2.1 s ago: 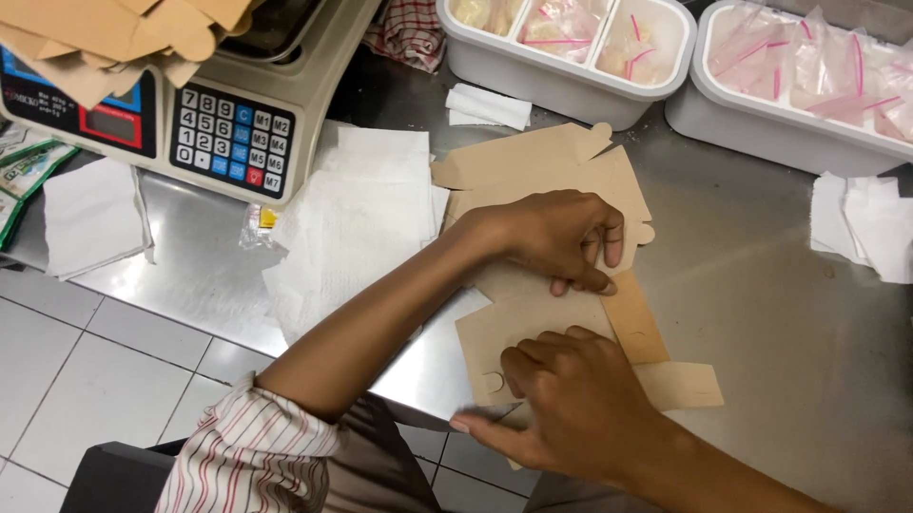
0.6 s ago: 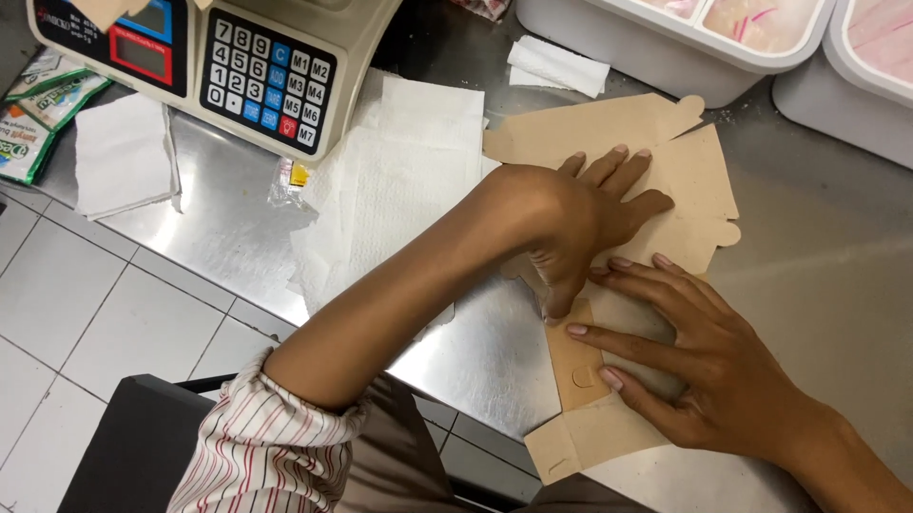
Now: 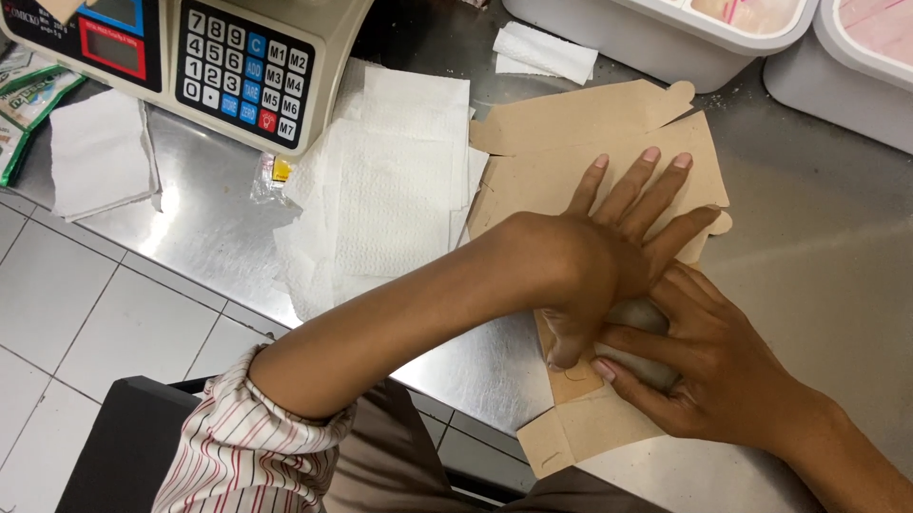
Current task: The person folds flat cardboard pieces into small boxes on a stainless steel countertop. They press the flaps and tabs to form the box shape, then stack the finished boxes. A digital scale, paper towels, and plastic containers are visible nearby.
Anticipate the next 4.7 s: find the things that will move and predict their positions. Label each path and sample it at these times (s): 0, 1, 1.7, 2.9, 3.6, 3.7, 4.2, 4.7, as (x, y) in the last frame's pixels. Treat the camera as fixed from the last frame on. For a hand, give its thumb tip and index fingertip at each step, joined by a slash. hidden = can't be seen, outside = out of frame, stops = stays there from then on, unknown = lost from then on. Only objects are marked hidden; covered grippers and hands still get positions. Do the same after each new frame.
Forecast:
left hand: (530, 341)/(710, 214) (521, 307)/(650, 139) (531, 350)/(698, 203) (536, 322)/(695, 167) (546, 365)/(711, 215) (552, 387)/(727, 243) (519, 309)/(662, 145) (543, 380)/(725, 239)
right hand: (597, 362)/(582, 330) (599, 362)/(569, 329) (600, 362)/(585, 333) (600, 361)/(567, 330) (598, 362)/(588, 337) (602, 368)/(595, 348) (600, 362)/(569, 332) (600, 365)/(594, 345)

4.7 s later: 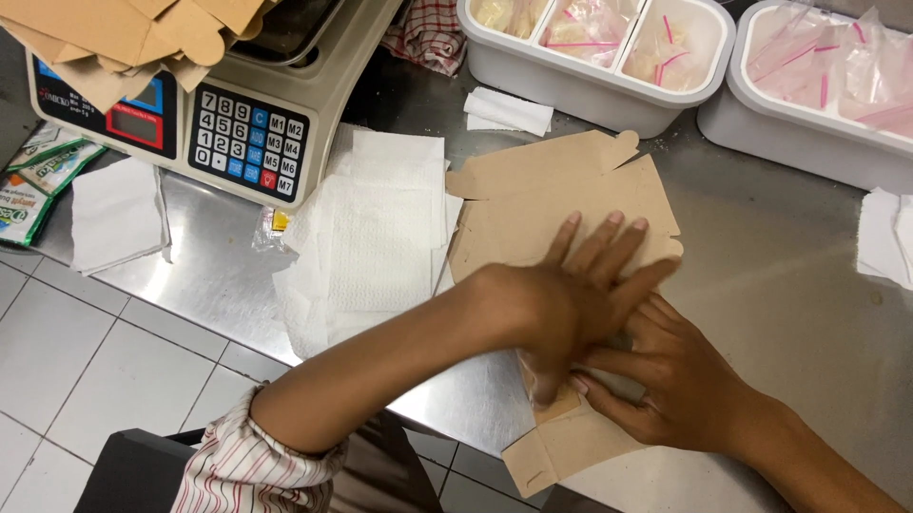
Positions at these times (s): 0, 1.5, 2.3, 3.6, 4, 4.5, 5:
flat brown cardboard box blank: (573, 292) (583, 290) (746, 388) (608, 332) (590, 343) stops
left hand: (525, 401)/(674, 261) (520, 403)/(670, 260) (568, 357)/(587, 339) (563, 208)/(579, 167) (579, 251)/(630, 199) (700, 306)/(672, 251) (686, 320)/(704, 287)
right hand: (574, 382)/(568, 363) (709, 321)/(655, 288) (894, 408)/(809, 308) (703, 325)/(733, 360) (684, 388)/(739, 420) (687, 324)/(687, 332) (740, 293)/(739, 245)

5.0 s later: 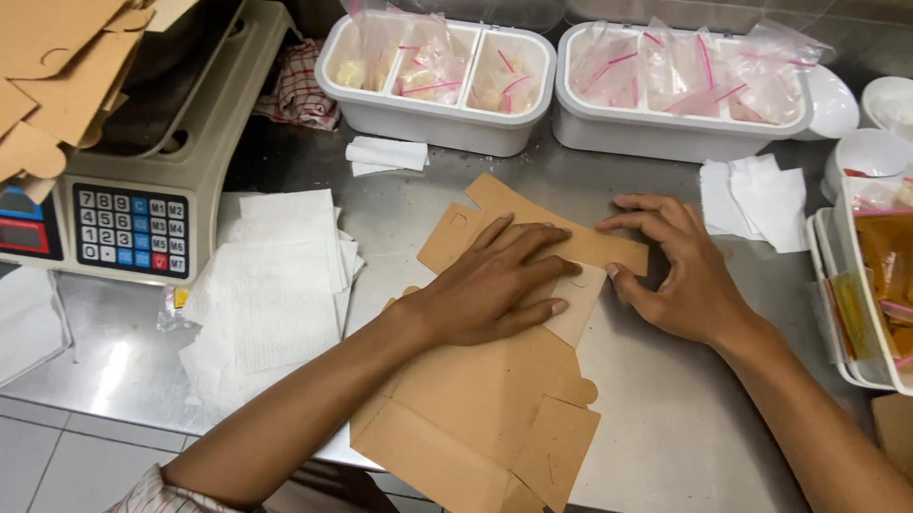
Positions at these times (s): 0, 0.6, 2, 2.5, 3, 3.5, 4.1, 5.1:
flat brown cardboard box blank: (492, 346) (491, 346) (481, 345) (477, 343) (480, 344) (494, 344) (482, 343) (552, 353)
right hand: (612, 271)/(601, 230) (605, 271)/(593, 229) (582, 322)/(563, 249) (577, 321)/(560, 249) (573, 338)/(559, 247) (592, 290)/(577, 225) (585, 304)/(574, 225) (603, 305)/(537, 288)

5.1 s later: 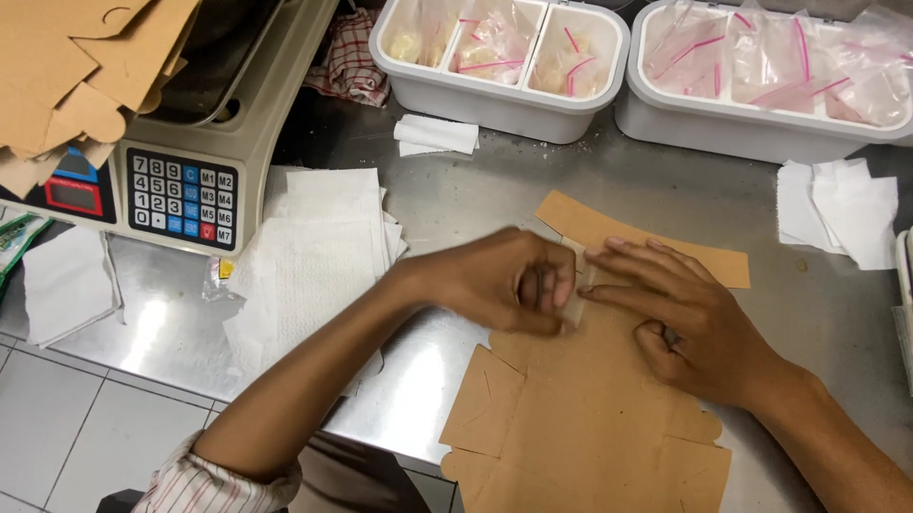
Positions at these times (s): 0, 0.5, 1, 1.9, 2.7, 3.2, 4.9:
flat brown cardboard box blank: (599, 363) (607, 370) (605, 369) (607, 372) (605, 372) (605, 372) (615, 376)
left hand: (564, 330)/(553, 311) (548, 257)/(542, 243) (540, 313)/(550, 255) (553, 246)/(542, 227) (540, 308)/(555, 244) (533, 334)/(555, 249) (585, 280)/(598, 274)
right hand: (657, 316)/(587, 293) (649, 319)/(575, 307) (647, 319)/(576, 306) (650, 321)/(576, 306) (651, 321)/(578, 307) (648, 321)/(578, 307) (646, 315)/(610, 313)

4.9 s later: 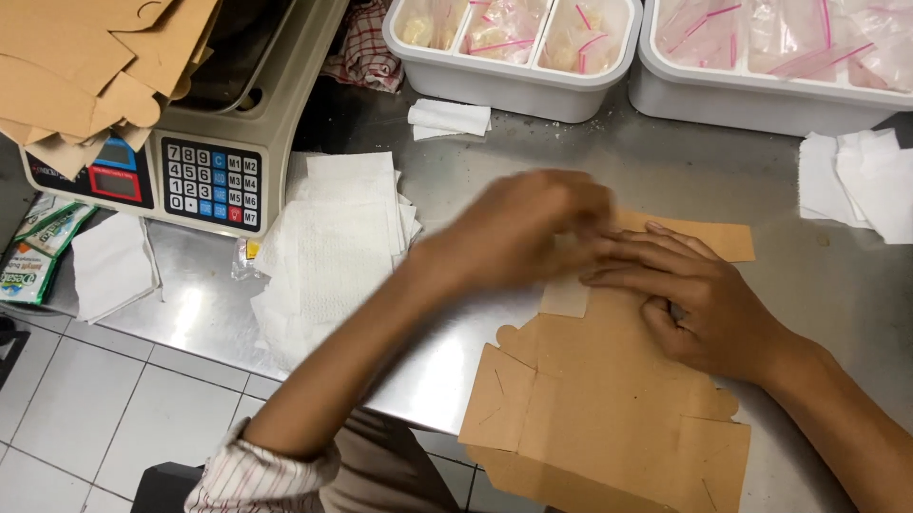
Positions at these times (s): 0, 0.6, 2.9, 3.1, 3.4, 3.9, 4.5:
flat brown cardboard box blank: (622, 353) (621, 355) (615, 351) (618, 352) (613, 353) (613, 354) (561, 351)
left hand: (592, 259)/(606, 253) (551, 305)/(575, 239) (542, 308)/(575, 234) (546, 308)/(580, 233) (557, 274)/(581, 236) (569, 249)/(585, 222) (630, 344)/(631, 315)
right hand: (655, 294)/(617, 291) (657, 297)/(593, 285) unknown

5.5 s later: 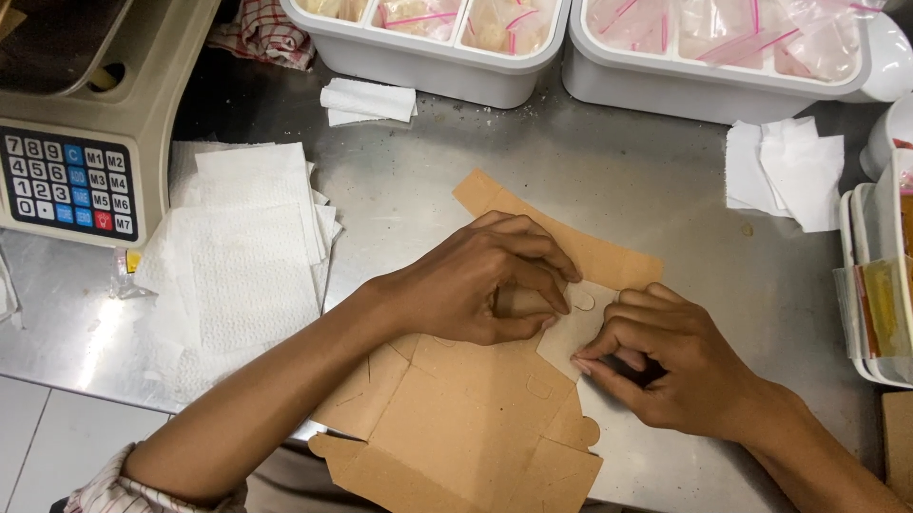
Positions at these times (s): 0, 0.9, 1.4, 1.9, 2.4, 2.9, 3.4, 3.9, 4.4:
flat brown cardboard box blank: (478, 363) (476, 363) (490, 355) (491, 353) (491, 351) (489, 360) (501, 368) (561, 286) (678, 235)
left hand: (552, 328)/(563, 316) (428, 192)/(494, 167) (467, 218)/(466, 206) (461, 255)/(476, 206) (444, 300)/(476, 206) (479, 311)/(473, 217) (473, 292)/(464, 219) (440, 190)/(451, 106) (378, 160)/(355, 88)
right hand: (574, 362)/(597, 370) (538, 318)/(484, 263) (530, 299)/(478, 284) (530, 300)/(480, 283) (529, 299)/(479, 282) (525, 308)/(514, 251) (608, 333)/(610, 250) (713, 220)/(747, 140) (910, 325)/outside

